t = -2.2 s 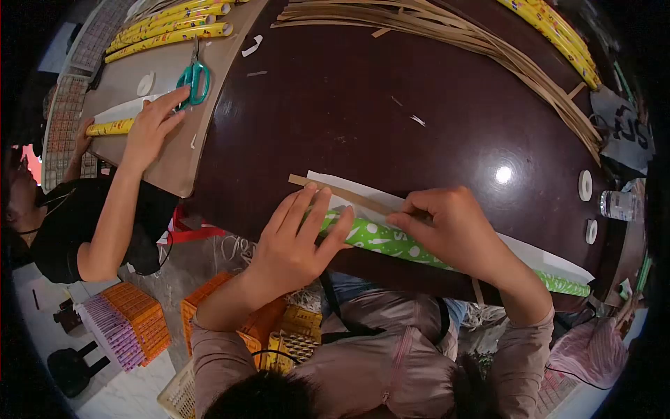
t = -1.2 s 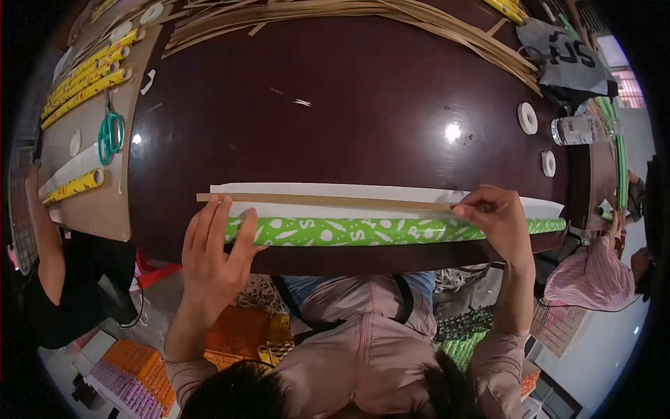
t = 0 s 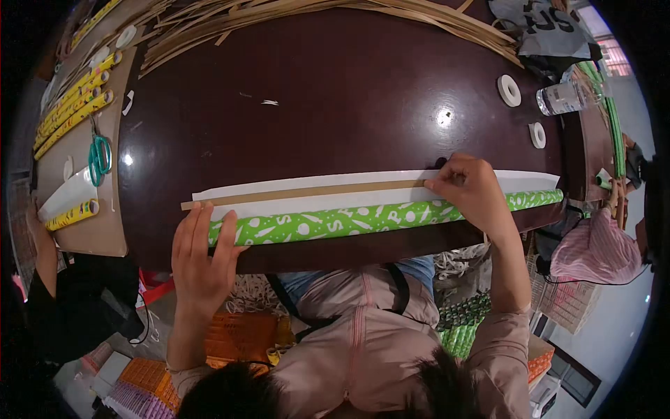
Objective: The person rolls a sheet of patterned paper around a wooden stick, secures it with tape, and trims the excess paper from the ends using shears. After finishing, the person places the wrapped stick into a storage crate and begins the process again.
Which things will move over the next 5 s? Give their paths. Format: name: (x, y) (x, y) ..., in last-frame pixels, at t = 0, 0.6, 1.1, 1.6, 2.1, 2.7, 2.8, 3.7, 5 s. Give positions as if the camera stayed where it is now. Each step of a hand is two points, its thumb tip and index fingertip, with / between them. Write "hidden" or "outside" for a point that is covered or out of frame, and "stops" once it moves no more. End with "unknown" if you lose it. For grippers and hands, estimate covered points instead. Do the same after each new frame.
green patterned paper roll: (372, 219) (379, 217) (399, 217) (418, 216) (414, 220) (440, 214) (441, 212) (440, 213) (432, 215)
thin flat brown strip: (366, 188) (377, 186) (395, 186) (416, 184) (421, 194) (456, 192) (459, 190) (453, 187) (432, 188)
left hand: (229, 244)/(229, 215) (231, 246)/(228, 213) (319, 240)/(322, 201) (360, 233)/(370, 201) (329, 240)/(339, 212) (322, 243)/(341, 211) (323, 241)/(340, 210) (315, 241)/(336, 210) (314, 241)/(334, 211)
right hand: (431, 186)/(441, 183) (436, 187)/(463, 190) (433, 186)/(459, 189) (435, 185)/(459, 189) (525, 207)/(523, 207) (555, 197)/(554, 198) (552, 194)/(552, 194) (542, 187)/(546, 184) (562, 187)/(560, 184)

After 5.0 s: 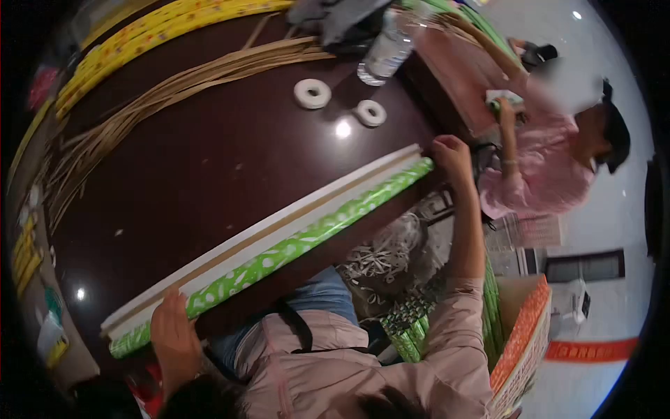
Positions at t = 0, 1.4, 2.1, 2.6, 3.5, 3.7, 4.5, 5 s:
green patterned paper roll: (274, 257) (218, 291) (226, 297) (232, 291) (276, 259) (277, 258) (267, 262) (263, 263)
thin flat brown strip: (262, 234) (205, 275) hidden hidden hidden hidden hidden hidden
left hand: (184, 319)/(179, 294) (190, 318)/(181, 299) (202, 329)/(196, 321) (207, 312)/(201, 282) (204, 296)/(210, 268) (204, 295)/(211, 267) (203, 299)/(216, 265) (211, 293)/(217, 266)
right hand: (436, 141)/(434, 139) (248, 253)/(252, 244) (281, 278)/(263, 269) (275, 279)/(255, 273) (338, 247)/(327, 252) (341, 224)/(334, 236) (330, 251)/(317, 255) (281, 260)/(279, 273)

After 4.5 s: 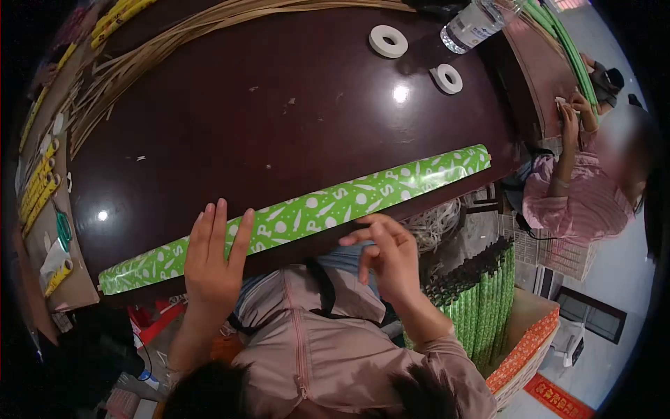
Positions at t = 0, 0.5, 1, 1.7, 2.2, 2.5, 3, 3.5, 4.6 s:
green patterned paper roll: (304, 216) (299, 216) (301, 216) (350, 197) (355, 194) (360, 191) (358, 189) (355, 191) (352, 196)
left hand: (221, 245)/(243, 210) (230, 240)/(244, 210) (220, 243)/(242, 209) (215, 249)/(237, 210) (211, 249)/(234, 208) (209, 249)/(233, 206) (210, 247)/(236, 205) (206, 249)/(233, 203) (208, 243)/(231, 205)
right hand: (378, 218)/(362, 219) (321, 218)/(314, 231) (329, 236)/(314, 232) (477, 165)/(455, 174) (462, 160)/(452, 170) (478, 156)/(455, 166) (463, 158)/(452, 163) (461, 166)/(453, 169) (489, 159)/(483, 170)

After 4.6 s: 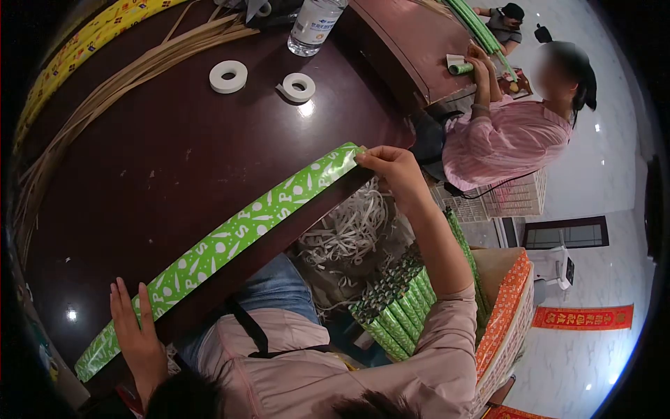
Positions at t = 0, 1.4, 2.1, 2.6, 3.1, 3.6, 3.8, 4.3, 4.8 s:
green patterned paper roll: (220, 245) (205, 248) (199, 244) (186, 253) (178, 260) (172, 266) (170, 266) (160, 275) (154, 280)
left hand: (135, 319)/(137, 283) (139, 310)/(144, 287) (131, 310)/(145, 283) stops
right hand: (360, 151)/(359, 164) (348, 154)/(348, 116) (346, 163)/(315, 165) (323, 175)/(287, 167) (289, 201)/(247, 185) (259, 220)/(218, 233) (244, 228)/(205, 240) (221, 251)/(177, 274) (199, 269)/(171, 235)

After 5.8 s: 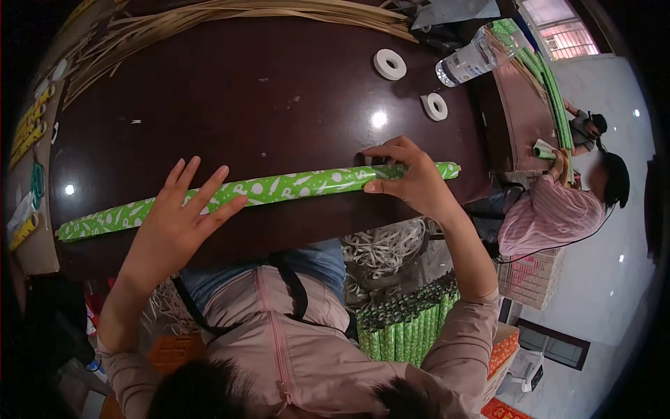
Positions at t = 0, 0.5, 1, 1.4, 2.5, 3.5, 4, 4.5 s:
green patterned paper roll: (265, 191) (276, 187) (283, 186) (272, 188) (240, 190) (246, 192) (253, 198) (241, 196)
left hand: (196, 210)/(235, 196) (197, 210)/(235, 195) (193, 210)/(234, 195) (197, 211)/(236, 195) (283, 174)/(257, 134) (175, 226)/(178, 192) (201, 225)/(193, 188) (157, 201)/(137, 173)
right hand: (369, 190)/(367, 154) (425, 180)/(431, 156) (462, 175)/(468, 157) (444, 163)/(453, 135) (313, 200)/(285, 149) (333, 205)/(300, 158) (259, 223)/(211, 215) (262, 214)/(207, 218)

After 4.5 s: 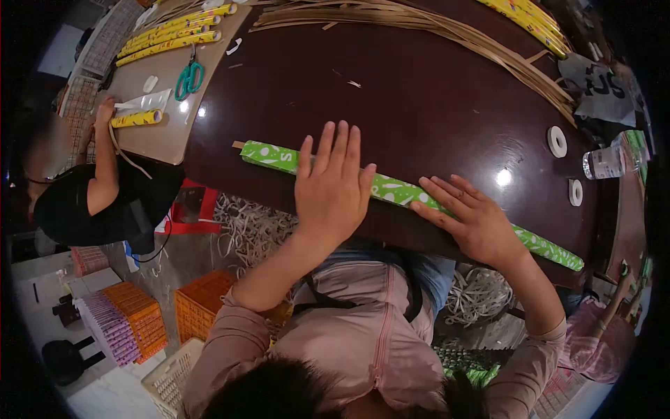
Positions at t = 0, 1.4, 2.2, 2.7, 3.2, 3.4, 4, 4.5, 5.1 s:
green patterned paper roll: (414, 197) (417, 204) (422, 193) (454, 186) (454, 186) (454, 186) (454, 186) (454, 186) (450, 189)
teal-handled shears: (192, 71) (192, 71) (192, 71) (192, 71) (192, 68) (186, 75) (313, 159) (315, 180) (400, 256)
left hand: (367, 164)/(353, 129) (373, 174)/(357, 130) (194, 149)/(177, 138) (187, 79)/(178, 89) (196, 79)/(182, 90) (186, 88)/(176, 98) (290, 202)/(292, 183) (310, 226)/(300, 215) (379, 198)/(410, 149)
right hand: (450, 222)/(412, 202) (435, 247)/(437, 175) (463, 215)/(440, 191) (470, 217)/(482, 166) (459, 208)/(479, 160) (461, 208)/(481, 161) (361, 206)/(356, 193) (311, 218)/(304, 196) (365, 302)/(360, 262)

